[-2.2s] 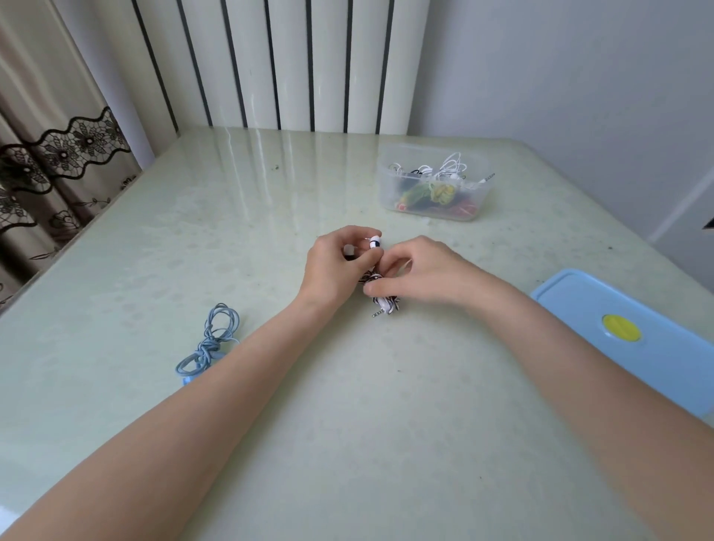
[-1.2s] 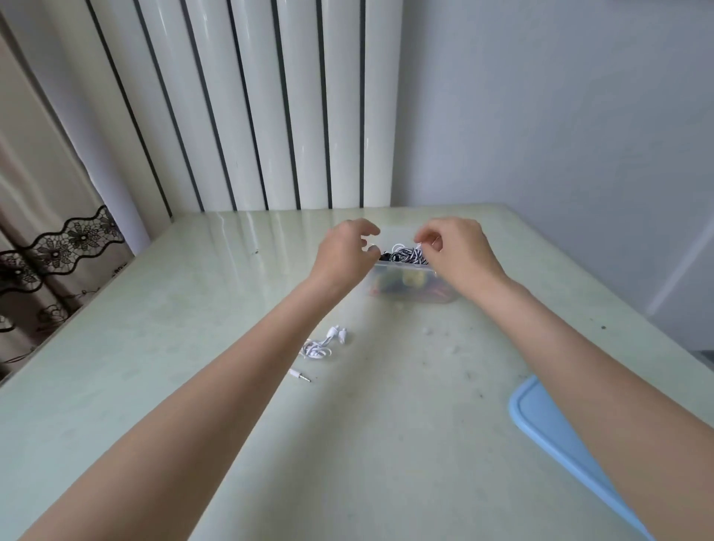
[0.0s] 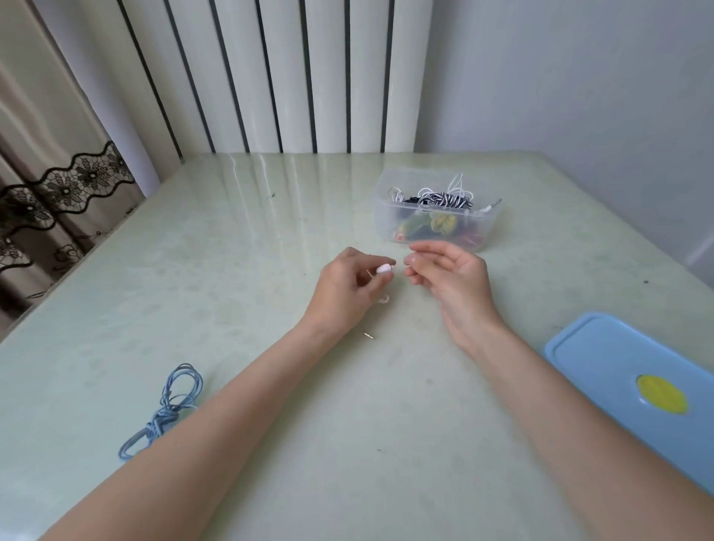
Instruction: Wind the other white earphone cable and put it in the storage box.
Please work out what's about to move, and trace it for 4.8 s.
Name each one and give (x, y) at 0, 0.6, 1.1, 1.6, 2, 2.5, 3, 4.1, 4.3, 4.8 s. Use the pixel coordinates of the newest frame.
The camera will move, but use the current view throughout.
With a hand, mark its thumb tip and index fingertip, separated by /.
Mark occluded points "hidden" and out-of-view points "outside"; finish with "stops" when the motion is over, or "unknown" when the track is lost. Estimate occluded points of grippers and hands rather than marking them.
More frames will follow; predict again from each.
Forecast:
white earphones: (380, 283) (381, 287) (380, 288) (377, 293) (379, 295) (380, 296) (380, 269) (381, 289) stops
left hand: (389, 267)/(394, 259) (396, 269)/(390, 266) (396, 270)/(388, 266) (393, 275)/(393, 268) (393, 275)/(393, 270) (393, 270)/(385, 278) (393, 272)/(390, 255) (399, 276)/(396, 258) stops
right hand: (407, 260)/(410, 248) (400, 262)/(402, 256) (402, 262)/(405, 253) (405, 272)/(399, 264) (405, 268)/(402, 261) (459, 274)/(471, 279) (418, 269)/(415, 263) (410, 267)/(404, 259) stops

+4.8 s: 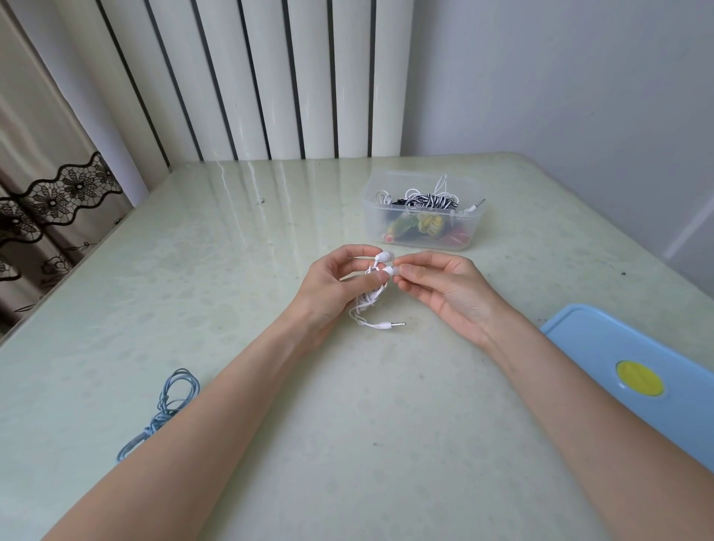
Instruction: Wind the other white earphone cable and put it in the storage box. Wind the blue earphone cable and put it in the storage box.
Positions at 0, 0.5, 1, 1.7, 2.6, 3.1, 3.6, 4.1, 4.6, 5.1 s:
white earphones: (373, 290) (373, 293) (373, 295) (402, 207) (401, 197) stops
blue earphones: (163, 415) (163, 415) (163, 415) (163, 415) (163, 415) (281, 359) (384, 296) (390, 291) (355, 297) (355, 309)
left hand: (389, 276)/(385, 255) (390, 278)/(389, 256) (392, 284)/(387, 264) (379, 208)/(383, 189) (265, 320)/(264, 320) (287, 327)/(299, 326) (373, 278)/(383, 278) (381, 289)/(388, 271) (351, 305)/(352, 284) (308, 285)/(320, 264)
right hand: (401, 271)/(396, 263) (403, 273)/(396, 267) (401, 279)/(394, 272) (386, 230)/(386, 216) (398, 257)/(385, 259) (343, 327)/(327, 328) (462, 279)/(450, 267) (447, 292)/(425, 276) (410, 286)/(403, 285) (397, 289)/(391, 284)

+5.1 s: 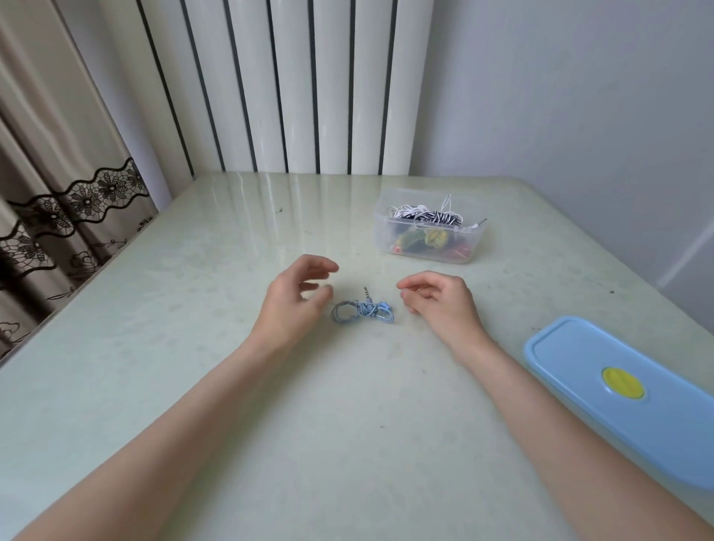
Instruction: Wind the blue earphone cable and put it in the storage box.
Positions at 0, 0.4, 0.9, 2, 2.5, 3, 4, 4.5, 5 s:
blue earphones: (365, 310) (359, 310) (373, 304) (416, 312) (398, 319) stops
left hand: (325, 285)/(337, 267) (309, 308)/(322, 297) (358, 296)/(360, 289) (405, 292)/(408, 274) (390, 286)/(392, 277) (398, 294)/(395, 287) (403, 291)/(403, 283) (404, 295)/(406, 289) (394, 293)/(398, 286)
right hand: (404, 294)/(399, 289) (383, 310)/(376, 309) (393, 303)/(393, 299) (406, 289)/(408, 284) (408, 282)/(408, 276) (405, 286)/(402, 279) stops

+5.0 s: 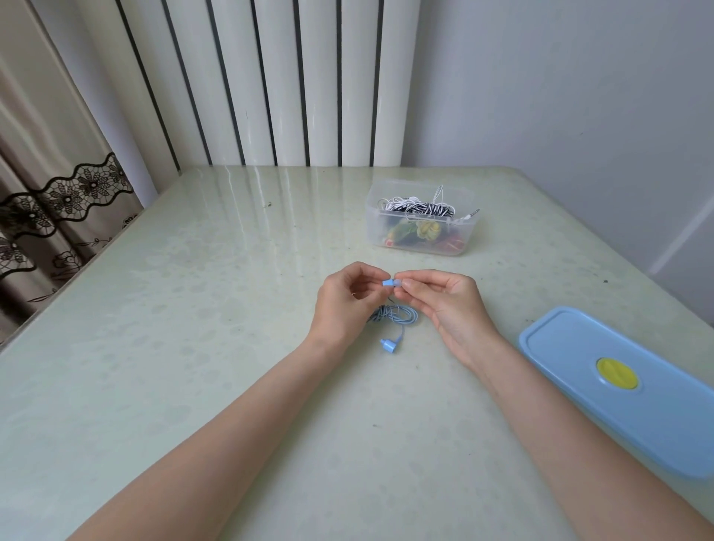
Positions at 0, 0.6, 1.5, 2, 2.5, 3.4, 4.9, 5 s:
blue earphones: (392, 313) (392, 314) (395, 315) (395, 316) (394, 315) (408, 310) (395, 320) (394, 321)
left hand: (386, 288)/(390, 281) (394, 286)/(391, 283) (387, 287)/(392, 284) (388, 285)/(395, 280) (395, 285)/(397, 281) (415, 295)/(414, 288) (398, 281)/(399, 273) (398, 283)/(397, 267)
right hand: (401, 283)/(396, 277) (403, 285)/(400, 277) (402, 286)/(391, 282) (403, 284)/(398, 277) (406, 285)/(399, 275) (417, 289)/(410, 282) (405, 283)/(399, 273) (404, 283)/(400, 275)

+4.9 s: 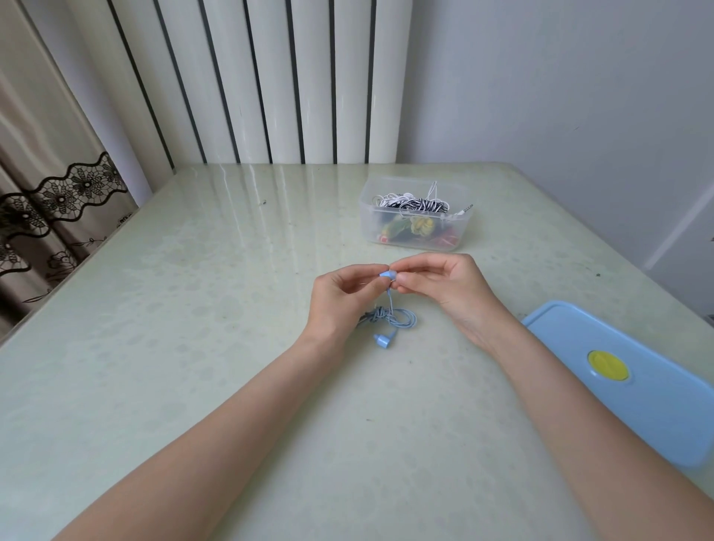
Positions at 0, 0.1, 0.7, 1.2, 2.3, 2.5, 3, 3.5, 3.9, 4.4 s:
blue earphones: (388, 316) (388, 316) (402, 314) (347, 224) (360, 225) (357, 224) (330, 210) (337, 212) (335, 212) hidden
clear plastic storage box: (416, 215) (416, 215) (416, 215) (416, 215) (399, 236) stops
bunch of multicolored earphones: (417, 222) (417, 222) (417, 222) (417, 222) (398, 260) (395, 254) (423, 204) (420, 213) (372, 244) (381, 229)
left hand: (391, 277)/(393, 268) (391, 279)/(390, 263) (409, 314)/(408, 288) (356, 195)/(361, 199) (364, 224)/(367, 218) (354, 222)/(357, 215) (319, 214)/(327, 202) (328, 219)/(333, 208) (336, 216)/(335, 206) (324, 202)/(331, 195)
right hand: (398, 278)/(392, 269) (397, 279)/(393, 271) (415, 311)/(407, 304) (429, 201)/(417, 192) (399, 274)/(361, 247) (395, 262)/(369, 240) (413, 210)/(396, 168) (411, 224)/(388, 182) (398, 257)/(353, 229) (405, 230)/(425, 224)

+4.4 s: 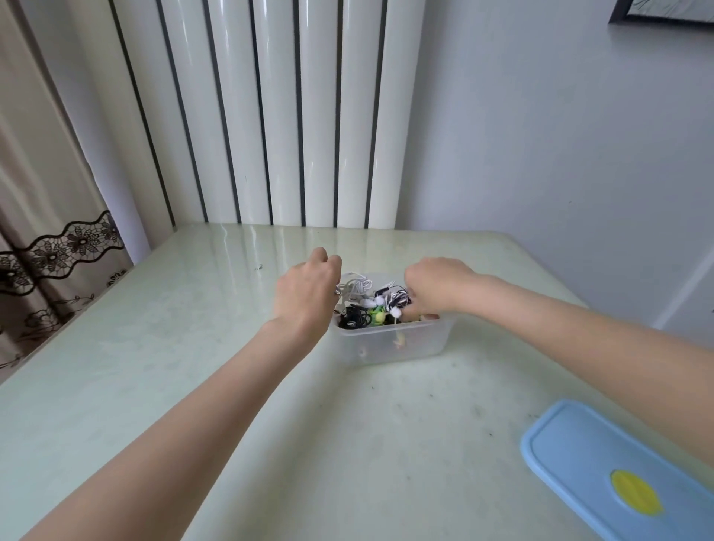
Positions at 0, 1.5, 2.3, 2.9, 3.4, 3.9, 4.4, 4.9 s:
blue earphones: hidden (340, 395) (328, 376) (340, 397) (351, 404) (330, 397) (341, 405) (338, 410)
left hand: (320, 280)/(328, 272) (359, 378)/(369, 366) (327, 366)/(342, 365) (336, 396)/(348, 371) (363, 394)/(370, 383) (359, 370)/(359, 364) (371, 373)/(360, 369) (367, 387)/(360, 377)
right hand: (404, 312)/(425, 307) (381, 377)/(383, 373) (350, 395)/(339, 387) (346, 391)/(337, 379) (383, 372)/(377, 366) (383, 372)/(384, 360) (381, 370)/(377, 358) (383, 377)/(374, 368)

